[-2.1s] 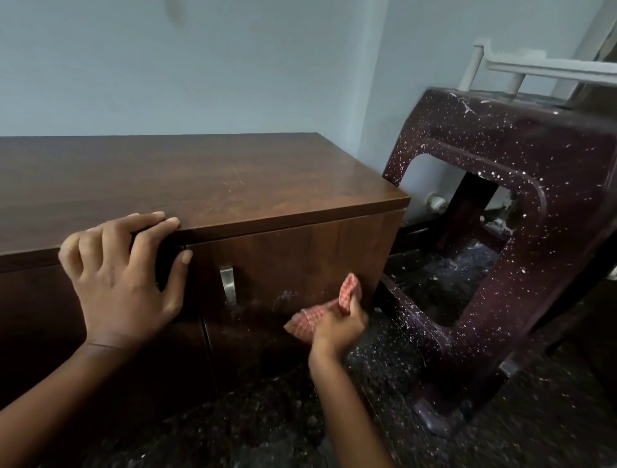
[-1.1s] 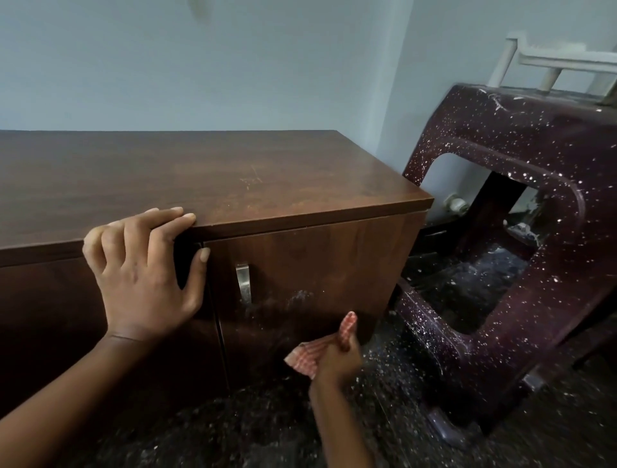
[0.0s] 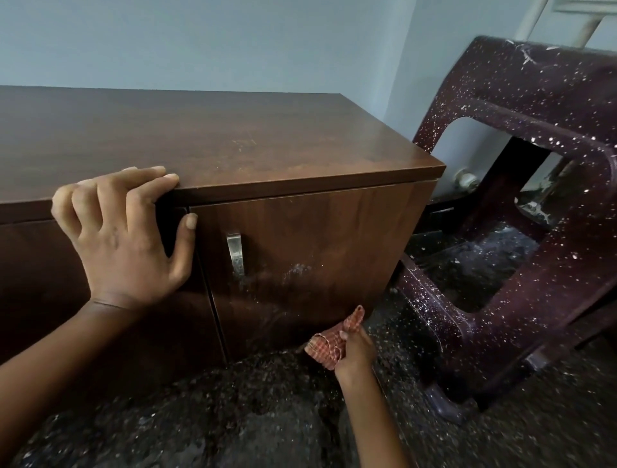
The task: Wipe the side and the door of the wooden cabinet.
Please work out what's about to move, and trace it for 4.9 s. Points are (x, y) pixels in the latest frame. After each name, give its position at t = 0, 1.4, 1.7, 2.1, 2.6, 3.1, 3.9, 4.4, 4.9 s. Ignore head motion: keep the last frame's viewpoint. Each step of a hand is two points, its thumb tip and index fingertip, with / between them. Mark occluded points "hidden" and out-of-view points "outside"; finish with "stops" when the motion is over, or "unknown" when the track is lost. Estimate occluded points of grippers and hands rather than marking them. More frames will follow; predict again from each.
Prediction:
red checkered cloth: (334, 341) (339, 321) (388, 245) (363, 288) (384, 307) (308, 220) (315, 267) (307, 289) (293, 318)
right hand: (338, 335)/(342, 318) (343, 320)/(359, 298) (379, 262)/(399, 227) (346, 308)/(365, 277) (383, 304)/(397, 279) (303, 243)/(289, 207) (318, 282)/(298, 263) (308, 317)/(291, 280) (278, 327)/(296, 295)

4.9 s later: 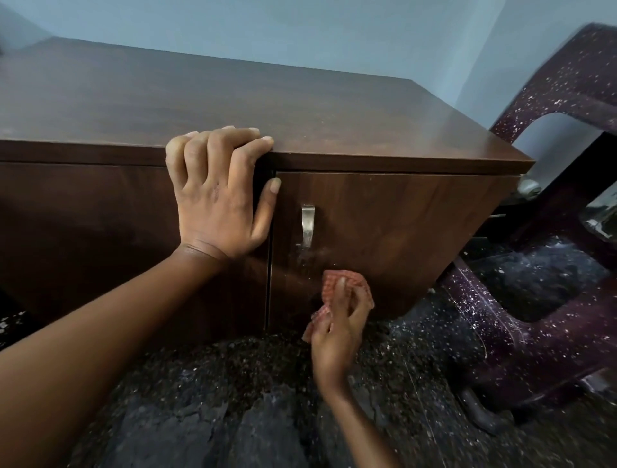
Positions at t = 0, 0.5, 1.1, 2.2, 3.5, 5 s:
red checkered cloth: (339, 299) (339, 325) (340, 334) (258, 361) (247, 352) (265, 321)
right hand: (324, 306)/(345, 278) (348, 331)/(365, 301) (351, 324)/(354, 316) (264, 351)/(268, 326) (264, 338)/(270, 312) (271, 289)/(268, 281)

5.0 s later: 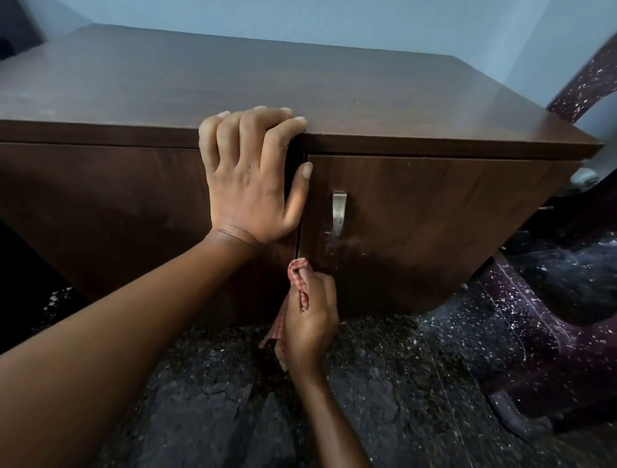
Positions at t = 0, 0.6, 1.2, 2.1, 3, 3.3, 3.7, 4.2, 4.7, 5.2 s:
red checkered cloth: (291, 309) (307, 329) (335, 319) (330, 301) (341, 275) (341, 278) (343, 235) (332, 256) (339, 260) (316, 297)
right hand: (298, 277)/(295, 268) (324, 301)/(319, 295) (358, 294)/(356, 286) (342, 271)/(339, 256) (350, 240)/(338, 219) (353, 246)/(346, 223) (351, 227)/(338, 205) (345, 241)/(345, 220) (341, 247)/(338, 239) (327, 276)/(318, 258)

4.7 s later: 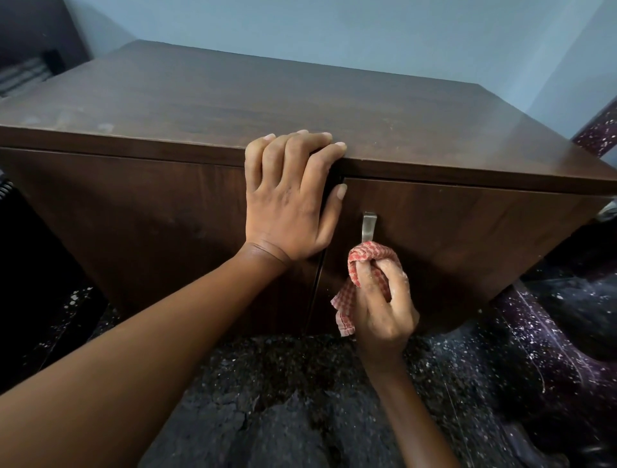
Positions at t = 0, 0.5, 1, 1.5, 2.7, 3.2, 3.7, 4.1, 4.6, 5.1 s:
red checkered cloth: (362, 279) (336, 314) (346, 296) (395, 361) (536, 249) (483, 246) (424, 243) (340, 299) (269, 280) (179, 290)
left hand: (336, 179)/(331, 143) (338, 178)/(332, 142) (337, 179)/(332, 142) (338, 177)/(332, 141) (339, 176)/(329, 140) (340, 175)/(328, 140) (337, 178)/(329, 143) (266, 190)/(278, 136) (134, 362)/(157, 356) (123, 387)/(134, 366)
right hand: (365, 266)/(362, 258) (347, 293)/(340, 275) (354, 295)/(357, 274) (402, 336)/(394, 324) (522, 241)/(572, 243) unknown

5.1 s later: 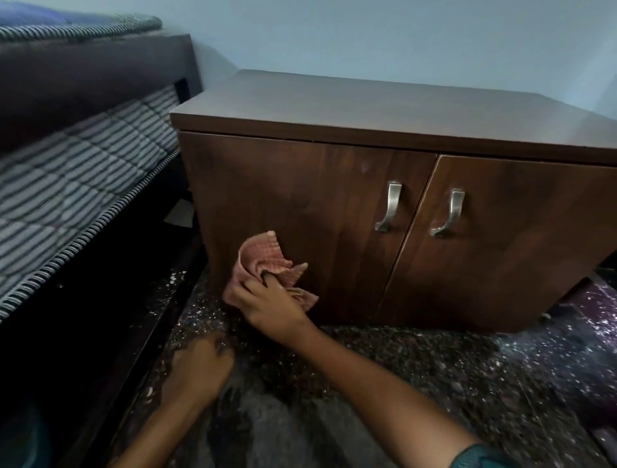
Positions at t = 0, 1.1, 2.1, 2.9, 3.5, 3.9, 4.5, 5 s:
red checkered cloth: (266, 271) (484, 335) (364, 169) (366, 298) (315, 168) (236, 248) (446, 324) (475, 311)
left hand: (225, 348)/(229, 333) (364, 350)/(356, 319) (222, 270)/(222, 259) (211, 285)/(221, 268) (162, 288)/(170, 269) (142, 290)/(149, 271) (306, 315)/(321, 312) (369, 335)/(384, 334)
right hand: (252, 307)/(246, 297) (481, 318)/(469, 307) (344, 174)/(359, 145) (338, 315)/(321, 298) (341, 164)/(340, 139) (192, 247)/(184, 232) (413, 341)/(413, 335) (475, 322)/(476, 294)

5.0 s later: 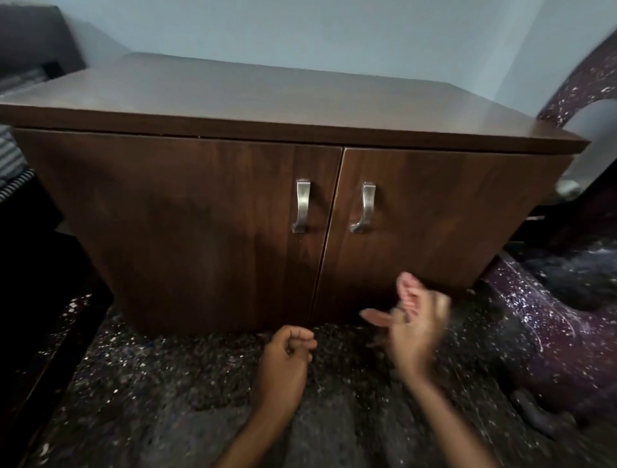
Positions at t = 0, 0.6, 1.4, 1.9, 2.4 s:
red checkered cloth: (403, 301) (340, 343) outside hidden outside
left hand: (300, 342)/(313, 339) (311, 320)/(310, 318) outside unknown
right hand: (403, 311)/(403, 284) (351, 328)/(341, 307) outside outside outside

